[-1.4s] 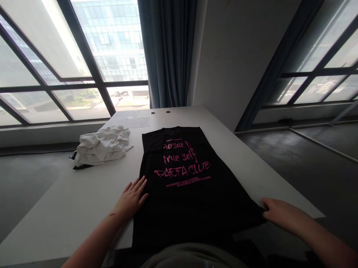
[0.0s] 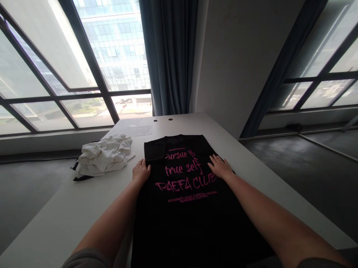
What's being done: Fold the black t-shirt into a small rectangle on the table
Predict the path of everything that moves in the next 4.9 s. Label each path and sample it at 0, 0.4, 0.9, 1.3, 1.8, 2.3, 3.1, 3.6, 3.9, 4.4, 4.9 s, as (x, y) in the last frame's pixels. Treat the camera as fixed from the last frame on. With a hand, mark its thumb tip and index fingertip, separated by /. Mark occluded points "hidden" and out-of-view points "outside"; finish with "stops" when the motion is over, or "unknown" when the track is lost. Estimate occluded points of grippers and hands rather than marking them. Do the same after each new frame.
black t-shirt with pink lettering: (187, 190) (187, 187) (186, 184) (182, 174) (182, 172) (182, 172) (181, 176) (181, 177) stops
left hand: (149, 165)/(146, 159) (146, 162)/(143, 162) (144, 158)/(143, 158) (144, 152)/(143, 152) (160, 186)/(162, 176) (143, 234)/(150, 219) (126, 234)/(130, 233) (116, 243)/(124, 243) (128, 238)/(129, 240) (162, 166)/(161, 159) (161, 169)/(160, 162)
right hand: (208, 163)/(210, 157) (213, 159)/(216, 154) (212, 155)/(215, 151) (208, 150)/(211, 147) (204, 176)/(202, 167) (222, 217)/(213, 199) (264, 221)/(252, 213) (272, 225)/(266, 224) (267, 219)/(266, 225) (194, 167)/(195, 158) (201, 151)/(198, 149)

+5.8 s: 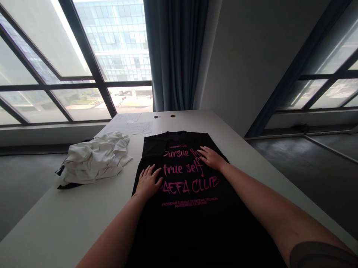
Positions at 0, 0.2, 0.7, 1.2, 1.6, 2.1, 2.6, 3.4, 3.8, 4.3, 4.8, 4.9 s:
left hand: (161, 178)/(161, 168) (161, 178)/(161, 168) (169, 188)/(172, 175) (170, 195)/(179, 184) (170, 195)/(178, 183) (171, 195)/(178, 183) (163, 175)/(160, 163) (164, 156)/(163, 148) (165, 160)/(163, 152) (163, 170)/(160, 160) (160, 167)/(160, 159) (159, 168)/(160, 160)
right hand: (200, 157)/(198, 149) (199, 148)/(199, 141) (194, 142)/(195, 138) (172, 144)/(170, 139) (174, 142)/(180, 137) (186, 143)/(190, 138) (198, 147)/(200, 142) (198, 147)/(200, 142) (198, 147)/(199, 141) (197, 147)/(199, 141) (200, 146)/(200, 143) (199, 150)/(198, 146)

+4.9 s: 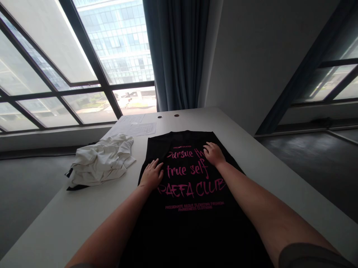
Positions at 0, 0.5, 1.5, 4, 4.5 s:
black t-shirt with pink lettering: (191, 191) (192, 192) (191, 195) (185, 188) (201, 191)
left hand: (162, 170)/(163, 162) (167, 205)/(170, 188) (139, 255)/(144, 230) outside outside/(185, 259)
right hand: (204, 151)/(203, 146) (226, 212)/(216, 194) (244, 222)/(240, 203) (152, 141)/(154, 141) (173, 146)/(176, 141)

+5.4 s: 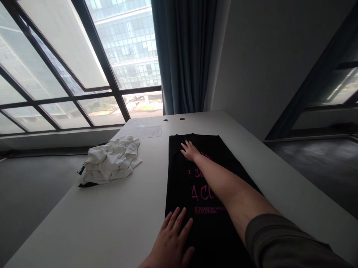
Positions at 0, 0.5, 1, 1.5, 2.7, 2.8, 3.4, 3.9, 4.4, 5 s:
black t-shirt with pink lettering: (204, 194) (205, 192) (202, 192) (204, 192) (208, 193) (204, 193) (197, 194) (196, 194) (195, 195) (194, 196)
left hand: (188, 250)/(194, 220) (189, 166)/(183, 156) (193, 161)/(186, 154) (286, 241)/(299, 237) (257, 257)/(266, 259) (254, 257)/(264, 260) (204, 265)/(215, 265) (207, 262)/(216, 258) outside/(213, 266) (192, 227)/(191, 205)
right hand: (181, 149)/(183, 143) (241, 156)/(237, 151) (234, 155)/(231, 150) (235, 153)/(231, 149) unknown

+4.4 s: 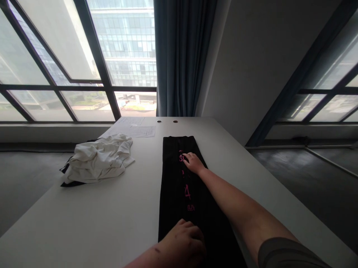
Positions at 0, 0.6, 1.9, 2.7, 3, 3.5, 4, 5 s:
black t-shirt with pink lettering: (188, 194) (188, 195) (191, 202) (192, 211) (193, 201) (187, 183) (187, 183) (187, 186)
left hand: (203, 260)/(204, 257) (185, 223)/(185, 203) (151, 261)/(165, 248) outside/(170, 264) (168, 222)/(171, 215) (166, 188)/(163, 185) (161, 188)/(160, 187) (170, 193)/(170, 188)
right hand: (185, 160)/(183, 155) (197, 225)/(191, 205) (249, 263)/(229, 246) outside (226, 224)/(224, 229) (213, 192)/(212, 184) (214, 189)/(217, 192) (212, 202)/(210, 189)

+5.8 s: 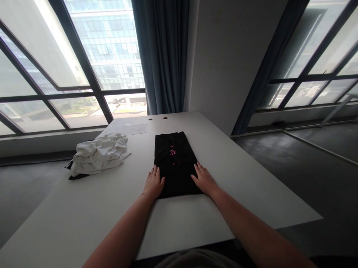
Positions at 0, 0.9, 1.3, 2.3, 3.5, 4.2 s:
black t-shirt with pink lettering: (175, 164) (175, 165) (178, 178) (179, 180) stops
left hand: (163, 177)/(159, 168) (153, 192)/(152, 198) (152, 213)/(150, 221) (161, 147)/(160, 143) (154, 169)/(160, 166) (170, 169)/(174, 160)
right hand: (192, 175)/(194, 165) (204, 185)/(202, 181) (212, 205)/(210, 204) (185, 146)/(183, 143) (196, 162)/(189, 158) (188, 166)/(183, 163)

